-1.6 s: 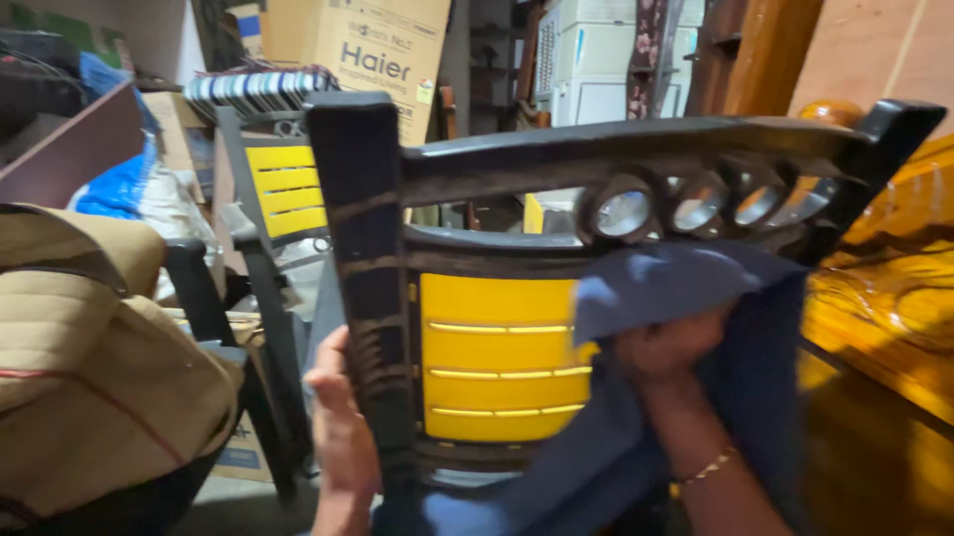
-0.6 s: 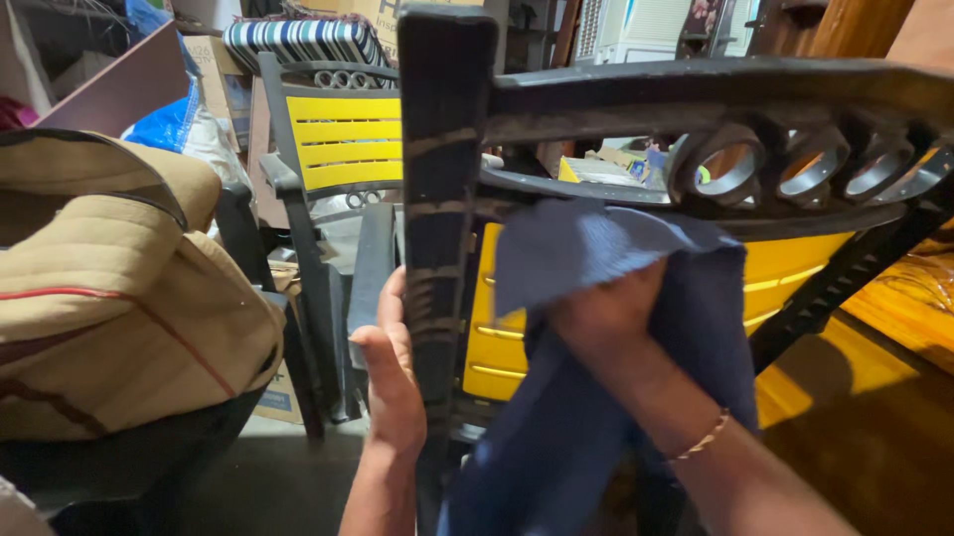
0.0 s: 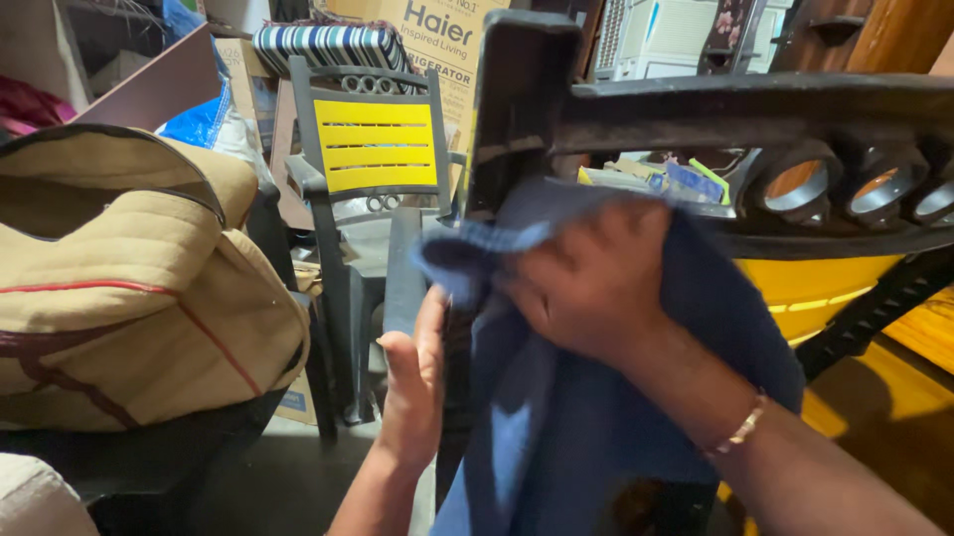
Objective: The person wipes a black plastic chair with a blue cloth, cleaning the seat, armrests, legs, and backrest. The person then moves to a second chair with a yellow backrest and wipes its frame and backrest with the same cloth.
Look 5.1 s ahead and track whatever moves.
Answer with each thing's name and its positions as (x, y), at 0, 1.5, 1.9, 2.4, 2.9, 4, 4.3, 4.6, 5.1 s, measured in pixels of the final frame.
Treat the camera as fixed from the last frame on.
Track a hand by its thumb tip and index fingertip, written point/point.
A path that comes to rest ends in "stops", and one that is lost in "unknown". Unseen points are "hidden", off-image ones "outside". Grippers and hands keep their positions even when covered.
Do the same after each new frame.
blue cloth: (581, 380) (574, 356) (561, 344) (520, 333) (491, 363) (518, 395) (530, 404) (589, 401) (471, 454)
left hand: (376, 339)/(460, 269) (373, 369)/(441, 276) (393, 376)/(438, 277) (369, 383)/(444, 271) (388, 388)/(440, 274) (382, 396)/(436, 283) (392, 406)/(441, 286) (373, 400)/(438, 286) (373, 410)/(449, 289)
right hand: (526, 266)/(530, 237) (555, 212)/(603, 198) (530, 165)/(552, 137) (504, 86)/(551, 2) (490, 341)/(490, 309) (488, 275)/(499, 251) (501, 215)/(512, 233) (630, 273)/(693, 270) (479, 347)/(476, 319)

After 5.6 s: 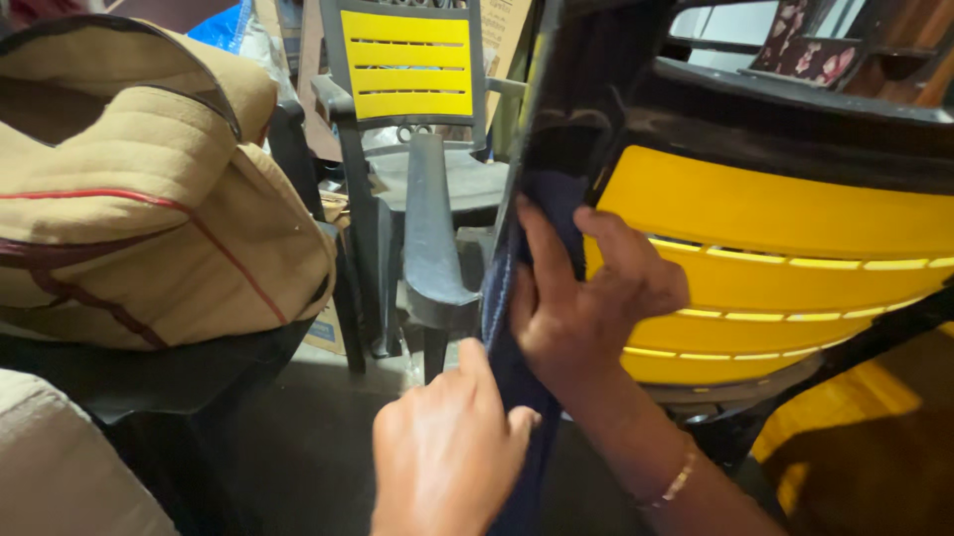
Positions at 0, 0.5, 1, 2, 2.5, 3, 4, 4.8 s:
blue cloth: (522, 357) (537, 302) (537, 308) (500, 304) (518, 376) (490, 376) (495, 357) (495, 421)
left hand: (516, 410)/(474, 389) (510, 345)/(498, 322) (497, 349)/(490, 333) (501, 343)/(475, 304) (497, 334)/(486, 324) (475, 330)/(468, 327) (402, 391)/(458, 278) (393, 386)/(417, 267)
right hand: (524, 250)/(528, 207) (569, 279)/(566, 254) (584, 278)/(567, 244) (538, 234)/(550, 233) (559, 293)/(569, 267) (514, 324)/(499, 304) (485, 363)/(481, 327) (505, 419)/(495, 393)

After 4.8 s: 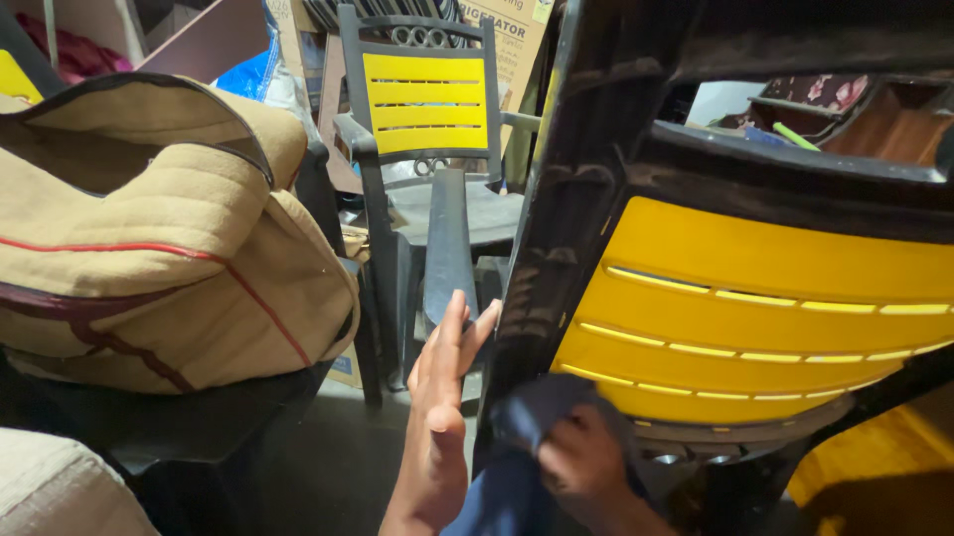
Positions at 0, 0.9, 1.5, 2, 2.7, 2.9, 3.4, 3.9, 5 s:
blue cloth: (525, 447) (552, 395) (531, 437) (538, 448) (528, 449) (533, 453) (514, 422) (524, 443) (536, 424)
left hand: (438, 416)/(449, 295) (499, 369)/(485, 357) (501, 385)/(487, 384) (500, 386)/(485, 388) (493, 397)/(482, 390) (484, 404)/(480, 377) (491, 405)/(481, 386) (489, 406)/(481, 389) (494, 415)/(493, 397)
right hand: (535, 445)/(524, 419) (536, 338)/(532, 334) (529, 328)/(530, 315) (515, 330)/(511, 312) (517, 328)/(519, 325) (535, 367)/(531, 362) (513, 339)/(507, 308) (501, 341)/(508, 312) (557, 355)/(545, 344)

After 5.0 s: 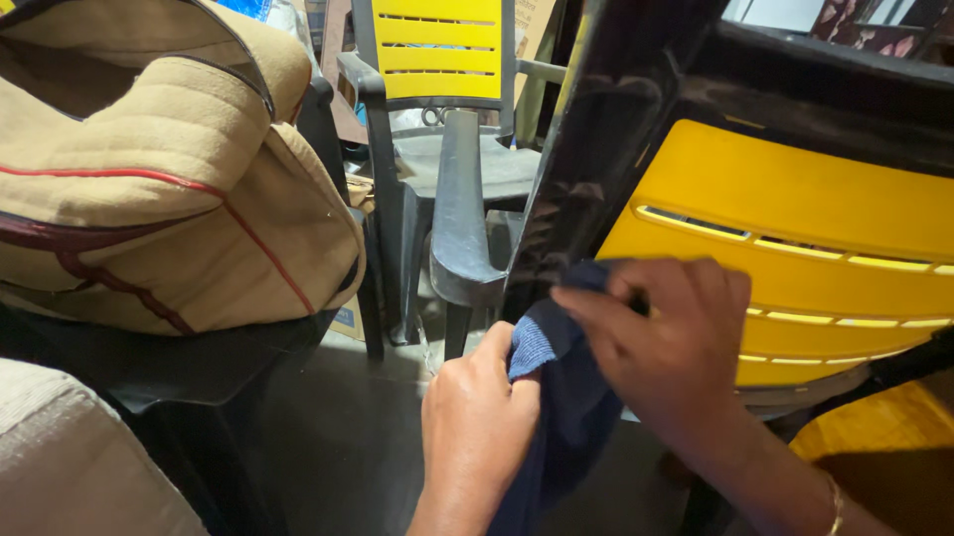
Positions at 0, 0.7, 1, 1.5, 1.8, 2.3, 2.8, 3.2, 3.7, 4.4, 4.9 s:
blue cloth: (563, 380) (546, 385) (558, 405) (562, 371) (562, 362) (571, 299) (550, 338) (864, 283) (684, 355) (712, 332) (764, 313)
left hand: (519, 369)/(517, 351) (520, 373)/(509, 351) (526, 362)/(509, 352) (535, 351)/(518, 348) (540, 349)/(523, 354) (604, 403)/(563, 295) (645, 466)/(617, 351) (853, 401)/(778, 217) (596, 150)/(600, 101) (582, 147)/(584, 107) (560, 129)/(556, 89)
right hand: (589, 310)/(579, 298) (568, 318)/(552, 290) (564, 289)/(563, 287) (580, 250)/(596, 240) (574, 238)/(580, 241) (638, 133)/(642, 153) (653, 281)/(659, 222) (788, 242)/(806, 198) (709, 143)/(688, 102) (784, 195)/(795, 143) (792, 145)/(818, 144)

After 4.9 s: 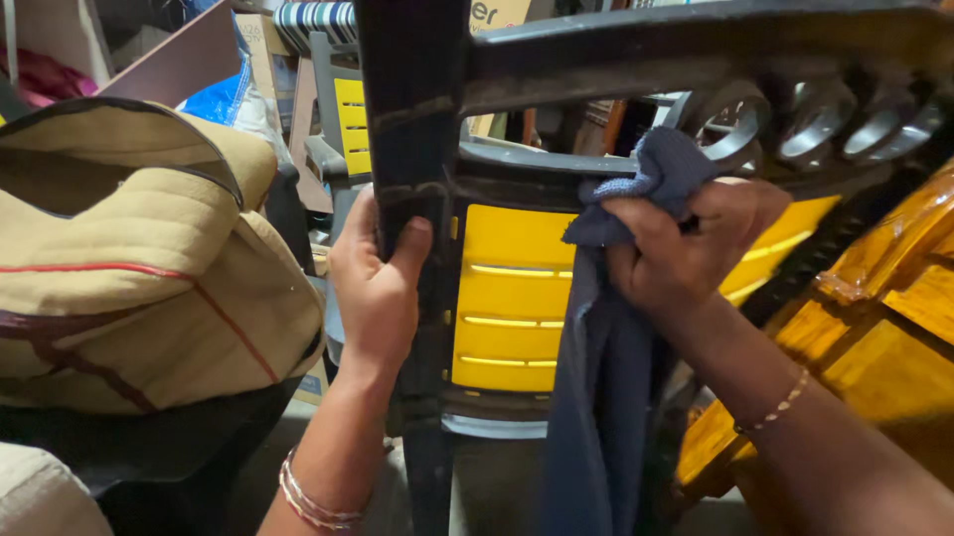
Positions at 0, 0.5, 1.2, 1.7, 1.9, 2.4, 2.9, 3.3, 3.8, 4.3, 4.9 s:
blue cloth: (611, 342) (517, 372) (512, 363) (492, 359) (509, 332) (566, 312) (564, 326) (524, 323) (488, 303) (702, 336) (800, 333)
left hand: (426, 220)/(420, 193) (433, 204)/(434, 195) (438, 209)/(433, 201) (412, 218)/(421, 198) (423, 205)/(423, 198) (422, 204)/(422, 199) (416, 202)/(413, 198) (413, 202)/(412, 204) (411, 200)/(413, 197) (409, 204)/(410, 192) (413, 206)/(407, 178)
right hand: (607, 214)/(617, 213) (520, 227)/(510, 201) (558, 209)/(530, 204) (494, 192)/(489, 126) (583, 174)/(567, 158) (575, 119)/(600, 81) (664, 140)/(647, 110) (528, 140)/(494, 125) (515, 115)/(492, 74) (842, 122)/(842, 103) (899, 137)/(923, 117)

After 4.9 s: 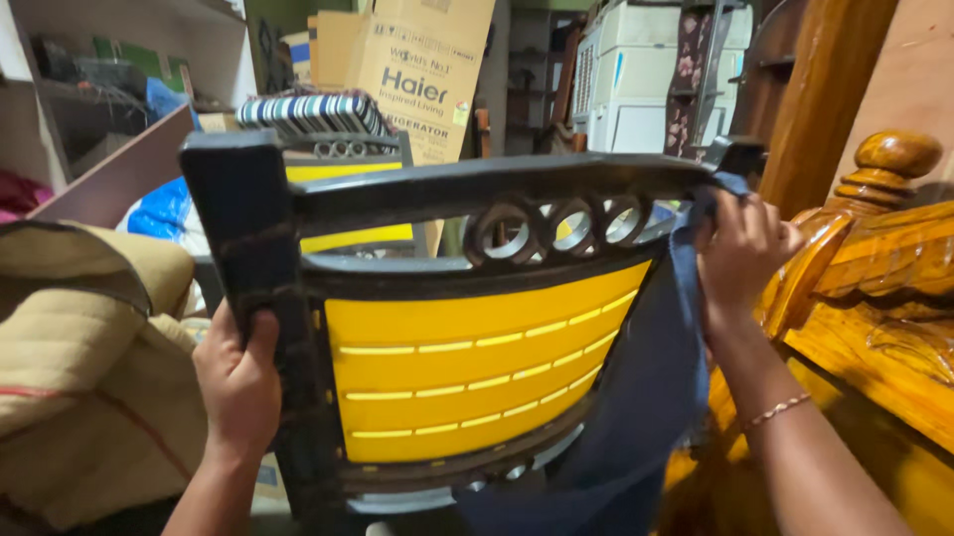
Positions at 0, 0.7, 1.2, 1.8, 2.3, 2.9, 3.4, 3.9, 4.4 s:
blue cloth: (656, 380) (656, 356) (652, 390) (670, 366) (665, 406) (693, 392) (607, 414) (607, 404) (619, 422)
left hand: (271, 306)/(269, 282) (558, 140)/(507, 173) (531, 137)/(483, 176) (539, 145)/(511, 164) (549, 149)/(511, 167) (545, 157)/(501, 187) (544, 156)/(497, 194) (542, 154)/(497, 191) (541, 144)/(495, 180)
right hand: (700, 206)/(711, 190) (613, 250)/(639, 214) (702, 222)/(716, 214) (696, 259)/(716, 247) (692, 244)/(709, 225) (681, 215)/(695, 228) (688, 238)/(702, 247) (668, 235)/(692, 215) (676, 265)/(664, 260)

